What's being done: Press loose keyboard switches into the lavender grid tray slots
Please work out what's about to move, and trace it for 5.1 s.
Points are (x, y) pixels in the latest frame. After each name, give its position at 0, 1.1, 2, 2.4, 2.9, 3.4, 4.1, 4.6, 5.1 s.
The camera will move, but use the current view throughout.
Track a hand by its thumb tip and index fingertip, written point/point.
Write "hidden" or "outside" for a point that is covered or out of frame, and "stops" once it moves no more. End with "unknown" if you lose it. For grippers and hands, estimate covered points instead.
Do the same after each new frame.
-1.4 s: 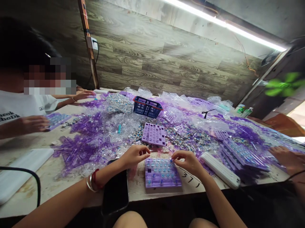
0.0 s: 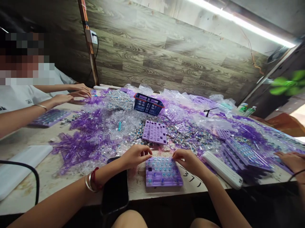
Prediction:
lavender grid tray filled with switches: (163, 173) (153, 186) (151, 189) (154, 182) (154, 180) (155, 175) stops
left hand: (151, 156)/(152, 156) (151, 157)/(152, 157) (155, 180)/(157, 175) (155, 202)/(164, 177) (157, 197)/(164, 174) (161, 185)/(166, 171) (161, 183)/(166, 171) stops
right hand: (176, 159)/(173, 162) (180, 161)/(176, 167) (179, 165)/(172, 164) (179, 163)/(174, 163) (181, 172)/(175, 163) (170, 159)/(168, 159) (169, 161)/(167, 163) (170, 160)/(168, 161) (170, 161)/(167, 163)

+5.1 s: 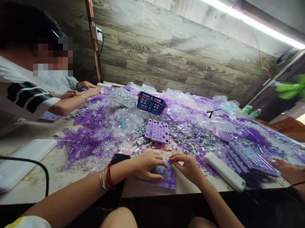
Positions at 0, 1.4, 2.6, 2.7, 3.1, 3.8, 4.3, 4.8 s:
lavender grid tray filled with switches: (157, 174) (157, 174) (157, 173) (158, 173) (157, 172) (156, 171) (171, 168) (172, 168)
left hand: (163, 181)/(168, 170) (163, 180)/(168, 170) (167, 173)/(166, 165) (167, 172)/(165, 165) (164, 164)/(171, 161) (154, 147)/(159, 144) (152, 141)/(153, 135) (156, 152)/(159, 147)
right hand: (172, 161)/(169, 162) (172, 161)/(172, 165) (172, 160)/(169, 164) (172, 161)/(169, 164) (171, 161)/(168, 162) (161, 190)/(153, 156) (163, 161)/(157, 147) (160, 155)/(157, 153)

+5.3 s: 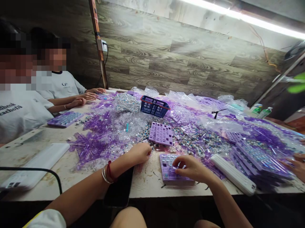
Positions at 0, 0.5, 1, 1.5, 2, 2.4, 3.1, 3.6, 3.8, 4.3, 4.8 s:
small keyboard switch: hidden (157, 156) (160, 162) (161, 163) hidden hidden hidden hidden hidden hidden hidden
left hand: (145, 155)/(149, 157) (158, 161)/(161, 157) (160, 165)/(162, 163) (159, 165)/(162, 164) (161, 165)/(163, 165) (160, 165)/(162, 166) (160, 163)/(159, 163) (157, 164)/(158, 164) (158, 164)/(158, 163) stops
right hand: (178, 171)/(174, 169) (173, 171)/(170, 167) (173, 170)/(170, 167) (173, 170)/(170, 167) (172, 172)/(169, 169) (142, 214)/(130, 208) (164, 190)/(154, 185) (181, 172)/(176, 171) (183, 173)/(179, 172) stops

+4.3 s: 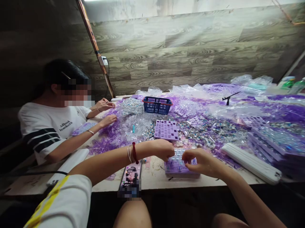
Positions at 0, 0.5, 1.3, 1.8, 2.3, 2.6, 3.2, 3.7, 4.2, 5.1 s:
left hand: (165, 158)/(165, 159) (165, 157)/(164, 158) (165, 158)/(164, 159) (166, 158)/(165, 159) (167, 157)/(166, 159) (166, 157)/(164, 158) (141, 149)/(130, 156) (142, 167)/(133, 156) (141, 167)/(133, 157) outside

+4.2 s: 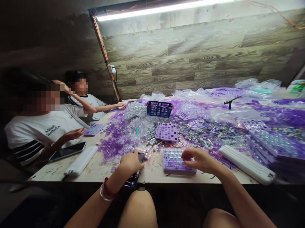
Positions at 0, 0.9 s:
left hand: (142, 164)/(136, 155) outside/(153, 221)

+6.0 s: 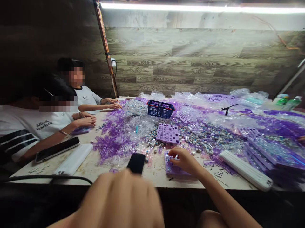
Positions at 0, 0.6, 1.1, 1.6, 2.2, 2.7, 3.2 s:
left hand: (157, 210)/(165, 209) (166, 160)/(170, 160) (165, 159)/(169, 159) (167, 158)/(170, 161) (165, 158)/(169, 161) stops
right hand: (171, 159)/(168, 158) (174, 159)/(169, 161) (174, 160)/(168, 161) (173, 159)/(169, 164) (174, 158)/(170, 165) (173, 158)/(169, 164) (173, 159)/(169, 161)

